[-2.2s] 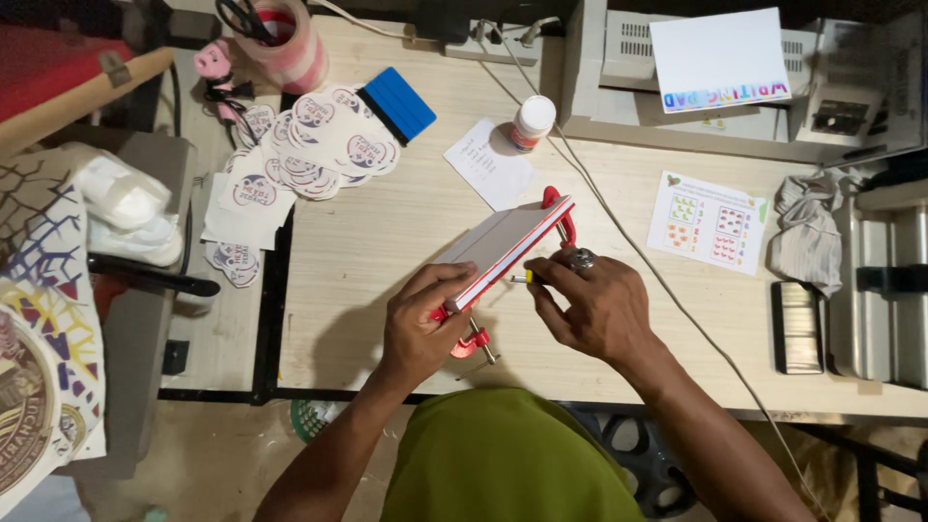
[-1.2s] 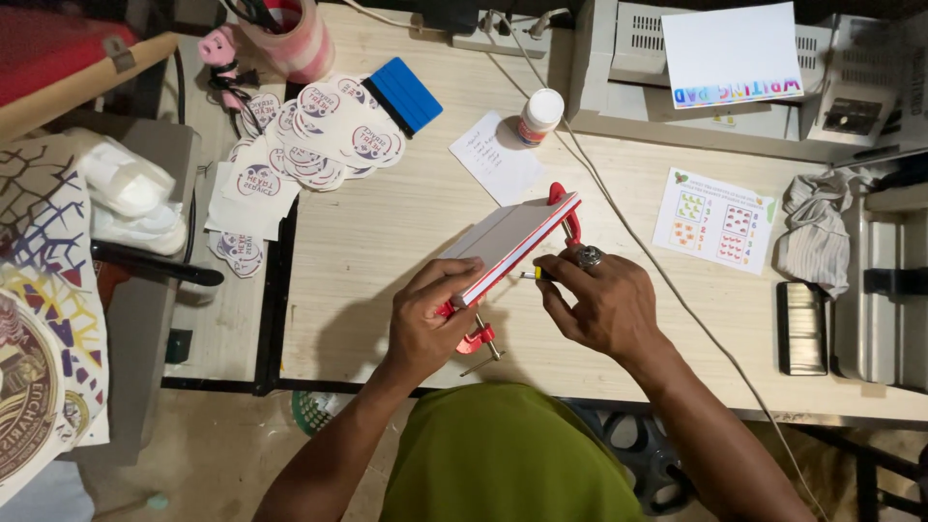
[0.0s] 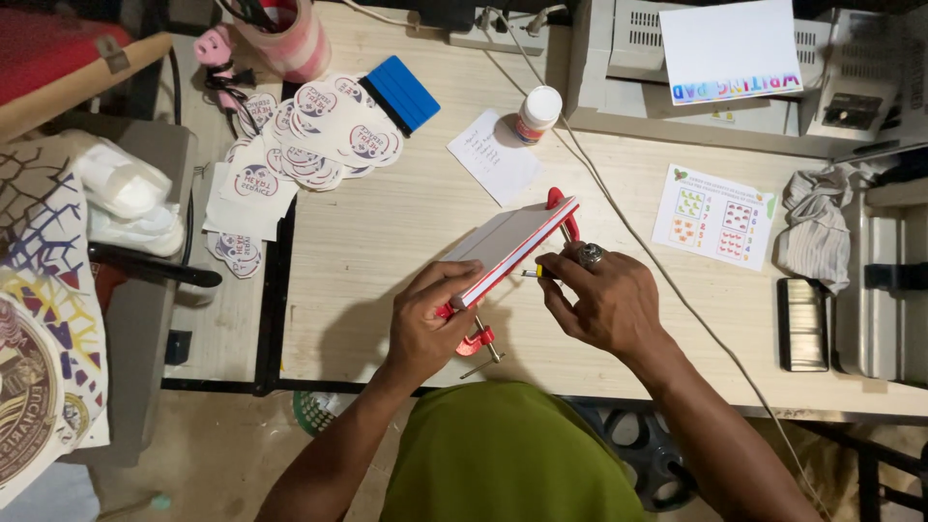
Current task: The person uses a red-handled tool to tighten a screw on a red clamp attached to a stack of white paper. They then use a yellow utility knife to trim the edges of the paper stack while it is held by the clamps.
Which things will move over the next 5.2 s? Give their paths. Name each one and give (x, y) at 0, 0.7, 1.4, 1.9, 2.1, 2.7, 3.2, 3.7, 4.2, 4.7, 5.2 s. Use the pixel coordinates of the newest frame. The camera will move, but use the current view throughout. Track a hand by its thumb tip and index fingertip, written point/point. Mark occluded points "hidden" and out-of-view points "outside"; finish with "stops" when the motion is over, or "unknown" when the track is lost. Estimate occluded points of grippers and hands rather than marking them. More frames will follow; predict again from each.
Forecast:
paper stack with red clamps: (506, 248) (504, 247) (503, 252) (502, 252) (499, 251) (500, 252) (505, 255) (493, 273) (489, 285) stops
yellow and black utility knife: (547, 271) (541, 268) (542, 267) (546, 268) (547, 267) (549, 269) (549, 266) (574, 274) (551, 288) (554, 279) (537, 268)
left hand: (473, 305)/(481, 269) (472, 302)/(476, 269) (472, 304)/(474, 271) (472, 303)/(474, 271) (469, 302)/(471, 269) (470, 306)/(473, 272) (472, 305)/(476, 274) (459, 305)/(467, 281) stops
right hand: (546, 277)/(545, 260) (540, 275)/(539, 259) (538, 276)/(537, 259) (547, 276)/(546, 260) (544, 275)/(543, 258) (548, 276)/(547, 262) (547, 274)/(546, 258) (553, 280)/(550, 245) (535, 295)/(525, 274) (528, 297)/(530, 267) (526, 281)/(503, 270)

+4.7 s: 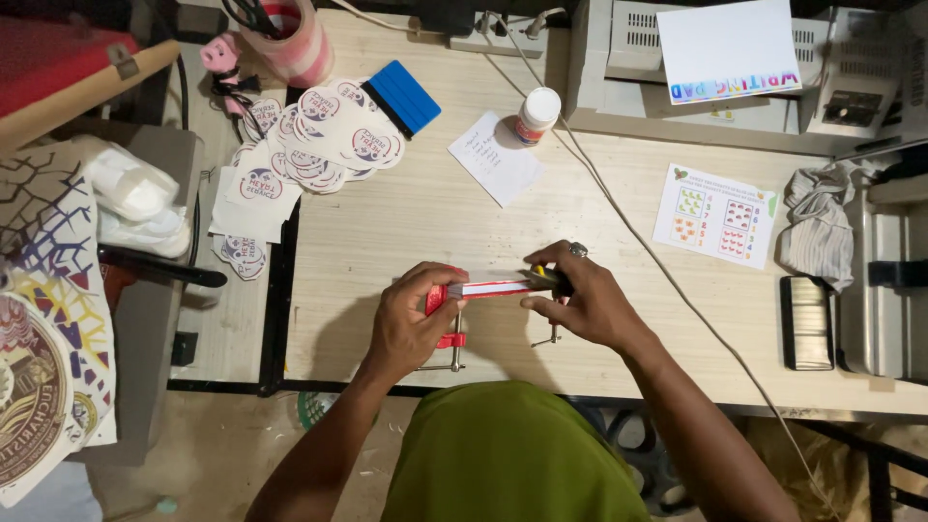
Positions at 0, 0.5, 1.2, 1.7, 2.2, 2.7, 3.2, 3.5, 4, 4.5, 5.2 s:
yellow and black utility knife: (555, 278) (536, 267) (540, 256) (539, 258) (538, 260) (550, 257) (546, 261) (554, 260) (542, 251) (560, 239) (560, 242)
right hand: (529, 297)/(531, 267) (526, 280)/(502, 269) (532, 276)/(501, 262) (527, 280)/(498, 264) (527, 277)/(501, 264) (532, 275)/(509, 262) (527, 278)/(505, 264) (534, 277)/(513, 263) (524, 270)/(505, 254) (535, 259)/(517, 246) (540, 267)/(521, 247)

